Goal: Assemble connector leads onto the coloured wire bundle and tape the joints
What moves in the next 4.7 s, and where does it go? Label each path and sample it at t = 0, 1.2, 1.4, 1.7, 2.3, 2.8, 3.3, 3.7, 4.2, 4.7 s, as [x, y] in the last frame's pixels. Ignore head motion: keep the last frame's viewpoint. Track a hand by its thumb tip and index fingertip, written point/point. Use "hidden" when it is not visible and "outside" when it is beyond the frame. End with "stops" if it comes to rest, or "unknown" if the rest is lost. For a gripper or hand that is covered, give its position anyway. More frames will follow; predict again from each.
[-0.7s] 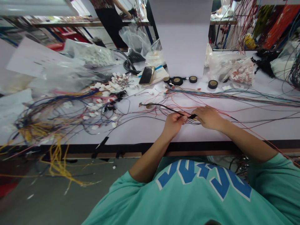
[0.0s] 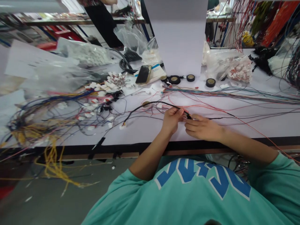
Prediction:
black electrical tape roll: [189, 117] [191, 111] [194, 116] [194, 114] [197, 115] [202, 114] [199, 111] stops
black-taped wire bundle with white connector: [168, 104] [171, 88] [172, 87] [174, 92] [174, 96] [176, 98] [175, 104] [177, 103] [178, 96] [178, 100]
left hand: [186, 109]/[185, 112] [192, 102]/[194, 106] [193, 99]/[194, 104] [191, 97]/[189, 100] [198, 108]/[195, 111] [195, 111]/[197, 113] [201, 107]/[202, 110] [199, 104]/[199, 107] [198, 102]/[194, 104] [203, 106]/[198, 108]
right hand: [191, 129]/[187, 132] [195, 111]/[196, 112] [195, 109]/[194, 114] [197, 115]/[193, 114] [199, 116]/[192, 111] [201, 118]/[201, 114] [199, 110]/[196, 111] [203, 113]/[196, 111] [204, 113]/[204, 116] [204, 112]/[202, 115]

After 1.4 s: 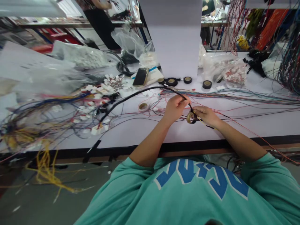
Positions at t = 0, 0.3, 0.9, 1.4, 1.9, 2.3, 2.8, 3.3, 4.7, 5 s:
black electrical tape roll: [191, 117] [191, 115] [194, 116] [199, 115] [195, 112] [197, 116] [195, 114] [196, 115] hidden hidden
black-taped wire bundle with white connector: [169, 89] [171, 94] [171, 98] [173, 99] [172, 105] [174, 104] [175, 98] [175, 102] [174, 119] [175, 96]
left hand: [189, 101]/[190, 105] [188, 99]/[185, 101] [194, 109]/[192, 112] [192, 112]/[193, 114] [198, 108]/[199, 111] [195, 106]/[196, 108] [195, 103]/[191, 105] [200, 107]/[195, 109] [200, 107]/[199, 108] [202, 105]/[201, 106]
right hand: [192, 111]/[191, 115] [193, 116]/[190, 115] [196, 117]/[188, 112] [198, 119]/[197, 115] [196, 111]/[193, 112] [199, 114]/[193, 112] [201, 114]/[201, 117] [200, 113]/[199, 116] [200, 107]/[196, 108] [200, 108]/[198, 107]

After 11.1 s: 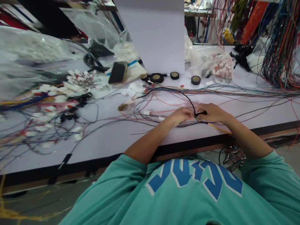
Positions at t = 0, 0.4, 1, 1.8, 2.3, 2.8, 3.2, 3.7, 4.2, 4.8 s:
black-taped wire bundle with white connector: [176, 90] [176, 90] [174, 87] [177, 86] [150, 116] [154, 130] stops
red wire lead with white connector: [168, 114] [168, 114] [168, 114] [168, 114] [168, 114] [168, 114] [168, 114] [183, 107] [192, 100] [176, 106]
left hand: [194, 118]/[195, 117] [195, 115]/[193, 118] [191, 110]/[190, 113] [181, 90]/[181, 94] [67, 107]/[80, 109] [112, 121]/[99, 132] [149, 103]/[149, 101] [142, 103]/[142, 102] [130, 62]/[133, 65] [120, 62]/[135, 71]
right hand: [199, 116]/[196, 115] [196, 116]/[196, 118] [193, 115]/[195, 119] [209, 99]/[209, 101] [209, 99]/[209, 100] [209, 99]/[210, 100] [209, 99]/[209, 100] [208, 99]/[208, 100] [207, 92]/[206, 93] [180, 108]/[181, 108]

